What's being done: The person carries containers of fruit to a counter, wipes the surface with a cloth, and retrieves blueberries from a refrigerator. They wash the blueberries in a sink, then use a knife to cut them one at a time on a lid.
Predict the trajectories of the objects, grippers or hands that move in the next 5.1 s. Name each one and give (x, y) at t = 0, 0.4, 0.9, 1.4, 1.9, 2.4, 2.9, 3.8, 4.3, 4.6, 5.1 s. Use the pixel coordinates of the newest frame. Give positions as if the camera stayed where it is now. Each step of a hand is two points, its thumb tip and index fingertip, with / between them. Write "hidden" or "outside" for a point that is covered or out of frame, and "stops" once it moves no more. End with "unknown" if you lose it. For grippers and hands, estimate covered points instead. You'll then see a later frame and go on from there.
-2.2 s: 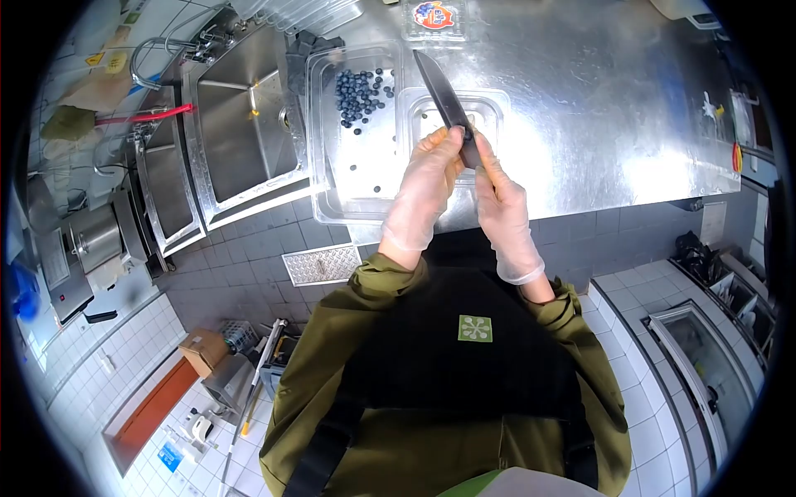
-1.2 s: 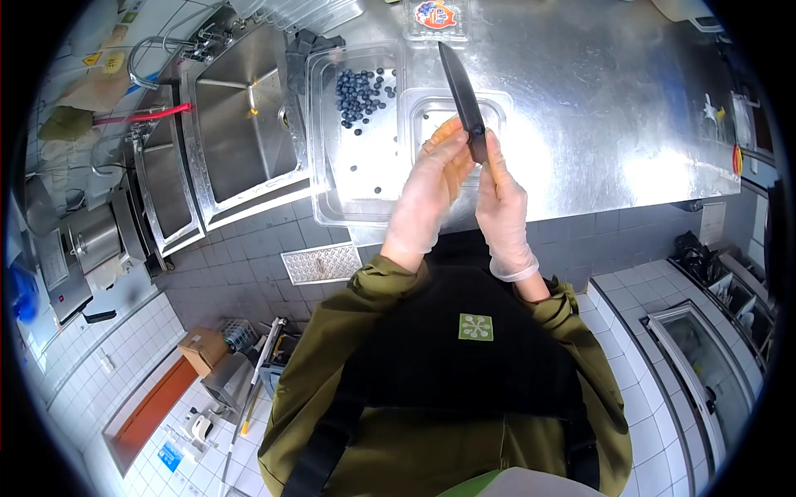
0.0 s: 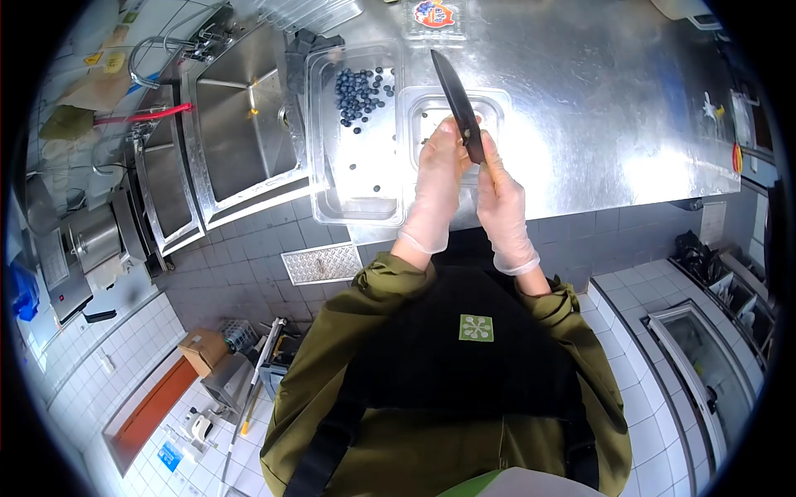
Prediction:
kitchen knife: (463, 113) (463, 115) (503, 114) (472, 119) (449, 122) (453, 120) (462, 115) (467, 114) (453, 117) (466, 117) (481, 114)
blueberry: (352, 166) (352, 166) (352, 166) (388, 139) (442, 135) (456, 140) (471, 141) (467, 134) (461, 145) (472, 141) (461, 137)
left hand: (452, 125)/(470, 120) (465, 128)/(469, 121) (403, 139)/(399, 133) (379, 139)/(380, 131) (431, 128)/(451, 123) (442, 129)/(459, 125) (442, 124)/(460, 121) (456, 133)/(461, 121) (447, 133)/(466, 128) (442, 125)/(466, 120) (474, 140)/(470, 122)
right hand: (485, 176)/(485, 136) (486, 171)/(489, 131) (508, 169)/(519, 132) (490, 180)/(495, 139) (485, 190)/(480, 153) (486, 189)/(483, 150) (487, 185)/(490, 144) (486, 184)/(491, 141) (485, 184)/(482, 144) (484, 181)/(491, 135) (496, 176)/(504, 133)

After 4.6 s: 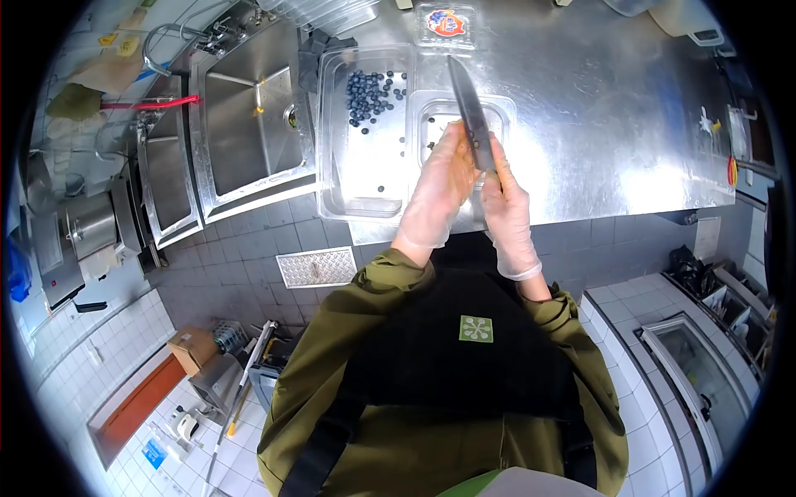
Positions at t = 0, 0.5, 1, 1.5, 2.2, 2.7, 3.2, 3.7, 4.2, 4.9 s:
kitchen knife: (475, 121) (488, 119) (445, 119) (455, 121) (465, 123) (461, 132) (465, 140) (463, 129) (475, 128) (469, 131)
blueberry: (381, 188) (381, 188) hidden hidden (439, 132) (452, 131) (453, 136) (465, 135) (463, 128) (458, 129)
left hand: (451, 127)/(474, 124) (481, 144)/(477, 127) (385, 173)/(378, 174) (373, 170)/(370, 163) (420, 130)/(445, 121) (439, 122)/(468, 119) (438, 125)/(463, 125) (455, 132)/(474, 129) (450, 126)/(469, 121) (455, 132)/(465, 121)
right hand: (489, 182)/(498, 138) (500, 178)/(510, 137) (469, 190)/(438, 124) (287, 388)/(142, 336) (498, 196)/(496, 147) (502, 203)/(497, 161) (503, 202)/(500, 160) (495, 193)/(497, 154) (500, 197)/(502, 157) (492, 196)/(494, 156)

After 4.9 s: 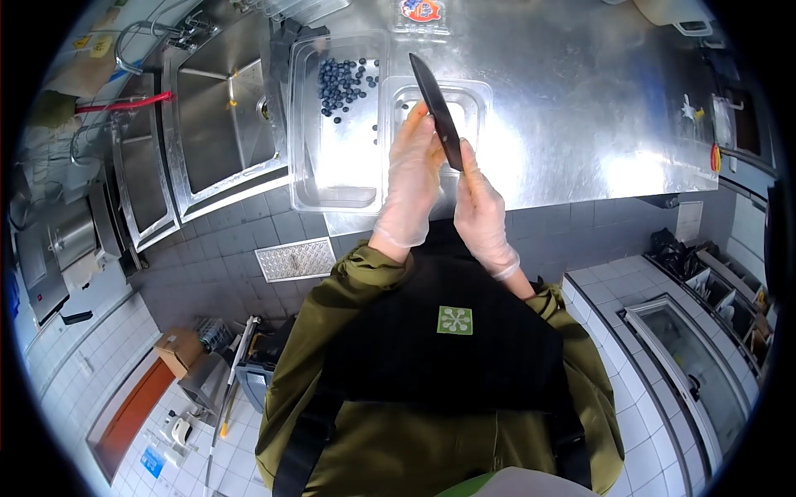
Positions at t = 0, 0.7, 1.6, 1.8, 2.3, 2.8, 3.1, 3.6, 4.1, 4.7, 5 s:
kitchen knife: (442, 118) (448, 115) (476, 115) (469, 119) (431, 124) (440, 120) (445, 118) (452, 114) (448, 111) (474, 112) (485, 114)
blueberry: (374, 127) (374, 127) hidden hidden (414, 117) (445, 137) (432, 122) (440, 120) (449, 123) hidden hidden
left hand: (427, 120)/(438, 109) (425, 113)/(446, 104) (372, 122)/(374, 118) (359, 120)/(364, 118) (405, 121)/(414, 106) (435, 130)/(453, 122) (421, 121)/(437, 110) (425, 119)/(438, 107) (437, 121)/(441, 105) (441, 134)/(443, 123) (368, 126)/(369, 123)
right hand: (467, 183)/(468, 143) (470, 173)/(472, 131) (491, 175)/(498, 134) (486, 182)/(489, 139) (469, 189)/(464, 151) (473, 192)/(471, 149) (474, 189)/(475, 146) (477, 187)/(481, 143) (474, 181)/(476, 140) (487, 176)/(496, 132) (495, 173)/(504, 134)

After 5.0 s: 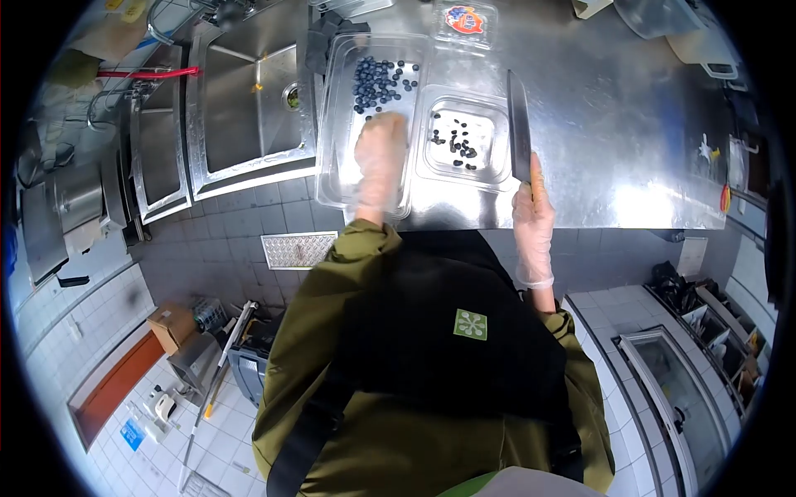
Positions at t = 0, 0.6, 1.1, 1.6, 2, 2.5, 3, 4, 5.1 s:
kitchen knife: (520, 134) (470, 133) (488, 134) (498, 132) (497, 131) (488, 137) (494, 146) (501, 143) (506, 129)
blueberry: hidden (442, 127) (476, 133) (493, 147) (491, 154) (491, 156) (477, 135) (489, 152) hidden
left hand: (402, 130)/(404, 126) (438, 132)/(443, 119) (467, 133)/(479, 126) (481, 142)/(490, 137) (483, 145)/(491, 144) (484, 148)/(491, 149) (471, 139)/(475, 128) (483, 157)/(485, 149) (475, 149)/(478, 143)
right hand: (521, 192)/(535, 156) (494, 199)/(501, 159) (508, 205)/(515, 167) (514, 208)/(522, 171) (513, 201)/(518, 160) (505, 203)/(510, 163) (507, 206)/(503, 178) (513, 194)/(512, 161) (505, 190)/(518, 149)

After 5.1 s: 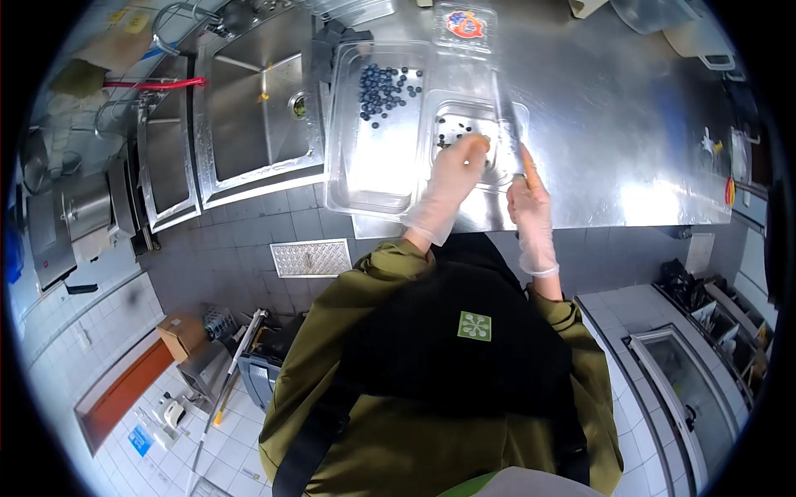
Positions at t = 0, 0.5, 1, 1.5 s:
kitchen knife: (509, 130) (518, 136) (481, 131) (476, 133)
blueberry: hidden hidden (472, 135) (483, 158)
left hand: (479, 151)/(482, 145) (381, 123)/(380, 119) (462, 135)/(475, 126) (475, 148)/(489, 147)
right hand: (511, 191)/(521, 150) (521, 196)/(530, 157) (504, 198)/(511, 161) (504, 204)/(506, 165)

